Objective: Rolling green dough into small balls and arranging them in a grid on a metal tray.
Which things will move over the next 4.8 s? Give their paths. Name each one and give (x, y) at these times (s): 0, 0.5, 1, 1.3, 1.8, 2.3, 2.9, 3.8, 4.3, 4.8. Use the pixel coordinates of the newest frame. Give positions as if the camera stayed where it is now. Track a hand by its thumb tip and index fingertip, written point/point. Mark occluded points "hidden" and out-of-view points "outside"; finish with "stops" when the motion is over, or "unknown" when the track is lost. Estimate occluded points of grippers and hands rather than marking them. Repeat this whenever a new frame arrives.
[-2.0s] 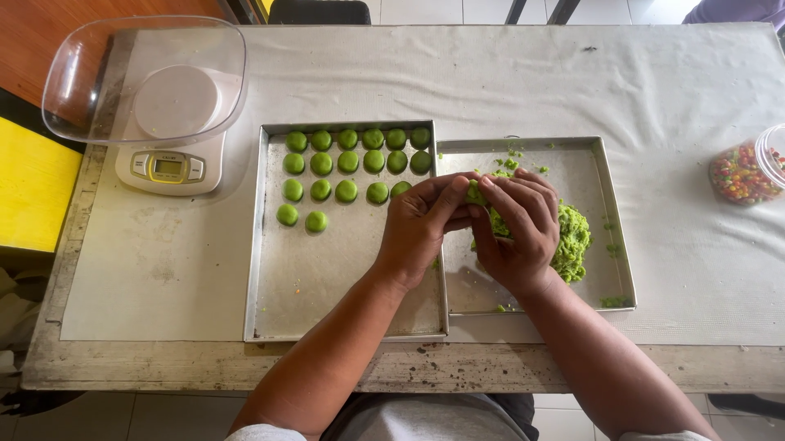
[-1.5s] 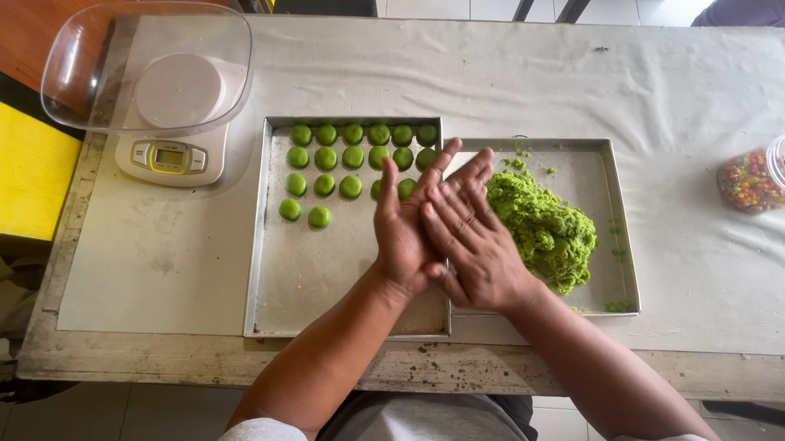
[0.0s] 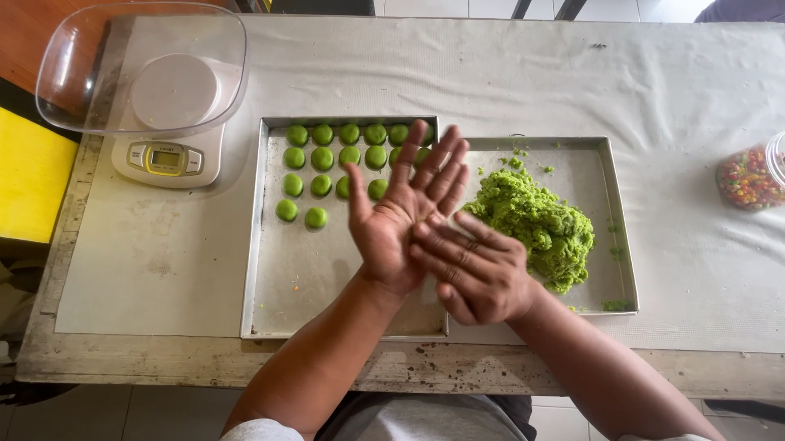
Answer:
green dough ball: hidden hidden hidden (416, 221) (420, 237) (424, 232) (428, 226) (424, 224) (418, 239) hidden
left hand: (346, 165)/(424, 124) (368, 158)/(447, 125) (386, 162)/(472, 142) (335, 161)/(410, 115) (371, 164)/(450, 135) (384, 177)/(473, 156) (356, 172)/(436, 137) (344, 173)/(420, 130) (352, 170)/(428, 131) (374, 167)/(458, 143)
right hand: (441, 290)/(410, 257) (426, 297)/(403, 258) (429, 297)/(413, 247) (449, 277)/(419, 235) (425, 308)/(399, 268) (434, 285)/(412, 231) (460, 256)/(434, 225) (460, 271)/(429, 232) (448, 297)/(420, 259) (433, 297)/(409, 252)

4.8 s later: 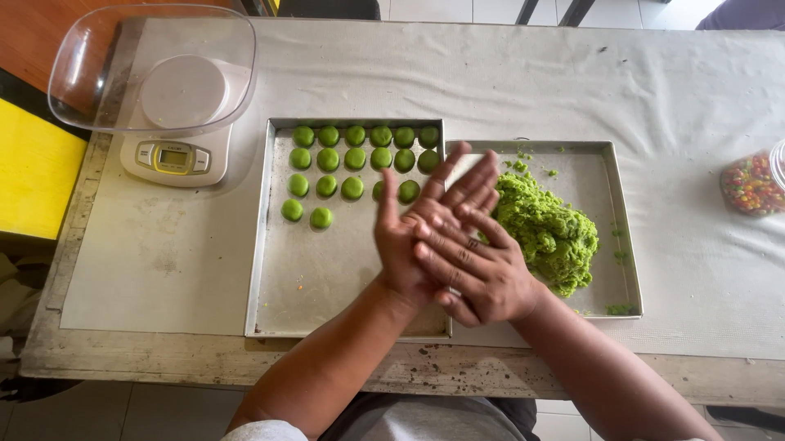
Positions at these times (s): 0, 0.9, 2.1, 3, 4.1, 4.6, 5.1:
left hand: (382, 169)/(466, 146) (361, 173)/(439, 135) (360, 175)/(437, 143) (362, 173)/(428, 148) (356, 177)/(420, 157) stops
right hand: (440, 298)/(417, 253) (422, 311)/(400, 258) (434, 285)/(403, 236) (457, 219)/(445, 207) (489, 227)/(494, 220) (497, 211)/(491, 209) (490, 190)/(485, 180)

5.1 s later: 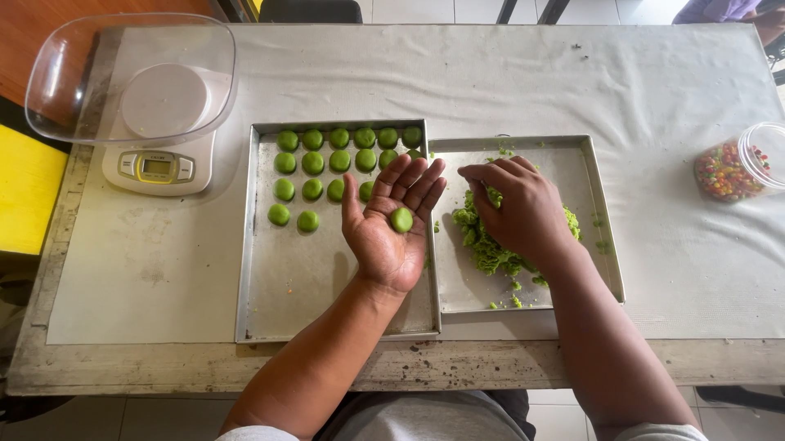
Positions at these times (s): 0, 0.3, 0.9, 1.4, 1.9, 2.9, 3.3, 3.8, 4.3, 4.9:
green dough ball: (401, 219) (402, 223) (414, 224) (392, 241) (418, 229) (471, 203) (467, 202) (462, 191) (362, 182) (341, 229)
left hand: (343, 179)/(405, 158) (340, 182)/(405, 147) (348, 172)/(423, 136) (313, 179)/(371, 130) (322, 173)/(396, 128) (461, 200)/(469, 190) (459, 195)/(464, 189) (451, 189)/(455, 178) (356, 183)/(346, 169) (335, 228)/(339, 221)
right hand: (472, 184)/(466, 175) (414, 254)/(401, 214) (417, 234)/(408, 200) (420, 283)/(396, 244) (418, 273)/(396, 241) (455, 198)/(467, 181) (452, 202)/(465, 178) (451, 204)/(470, 171) (484, 193)/(500, 160) (474, 197)/(480, 166)

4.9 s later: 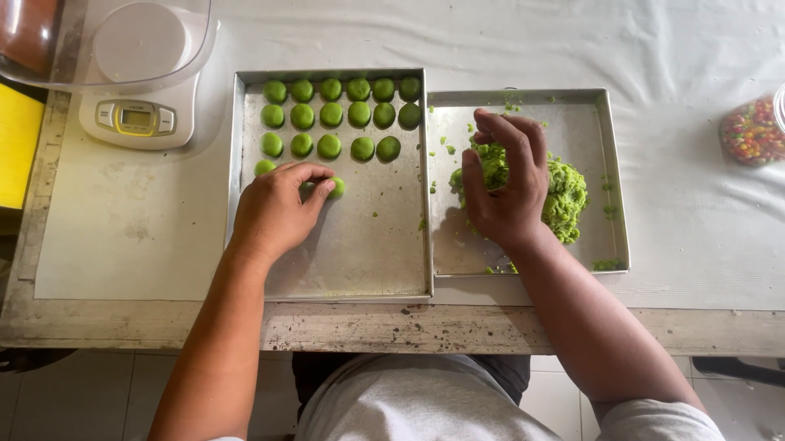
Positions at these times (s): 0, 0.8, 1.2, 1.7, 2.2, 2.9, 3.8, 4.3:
left hand: (326, 185)/(330, 178) (335, 197)/(334, 164) (358, 225)/(334, 171) (353, 225)/(331, 171) (338, 217)/(316, 170) (320, 160)/(323, 135) (338, 149)/(331, 130) (364, 166)/(369, 142)
right hand: (474, 150)/(482, 112) (469, 152)/(466, 122) (468, 155)/(464, 124) (468, 155)/(462, 124) (469, 158)/(463, 128) (478, 154)/(469, 130) (472, 156)/(463, 135) (471, 158)/(460, 138)

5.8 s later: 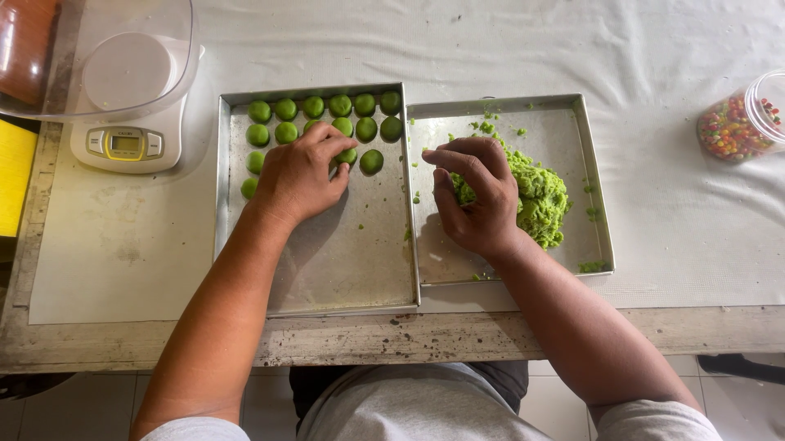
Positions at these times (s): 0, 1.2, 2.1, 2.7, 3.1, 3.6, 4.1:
left hand: (345, 168)/(352, 150) (374, 173)/(377, 157) (378, 174)/(373, 162) (370, 173)/(381, 156) (376, 167)/(371, 150) (297, 156)/(293, 135) (315, 214)/(314, 192)

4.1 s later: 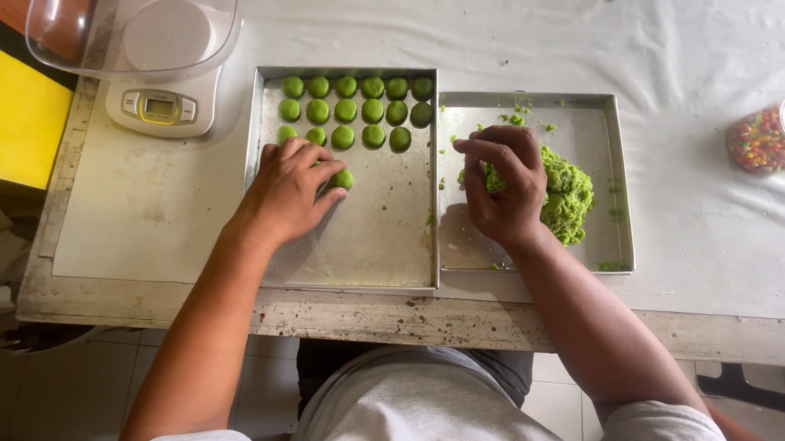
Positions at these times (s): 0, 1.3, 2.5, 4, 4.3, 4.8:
left hand: (341, 192)/(341, 170) (285, 180)/(289, 146) (349, 180)/(344, 159) (430, 169)/(423, 103) (458, 189)/(461, 130) (453, 191)/(461, 151)
right hand: (475, 155)/(459, 145) (475, 154)/(458, 147) (475, 158)/(455, 152) (565, 185)/(571, 175) (577, 184)/(575, 174) (601, 223)/(596, 201)

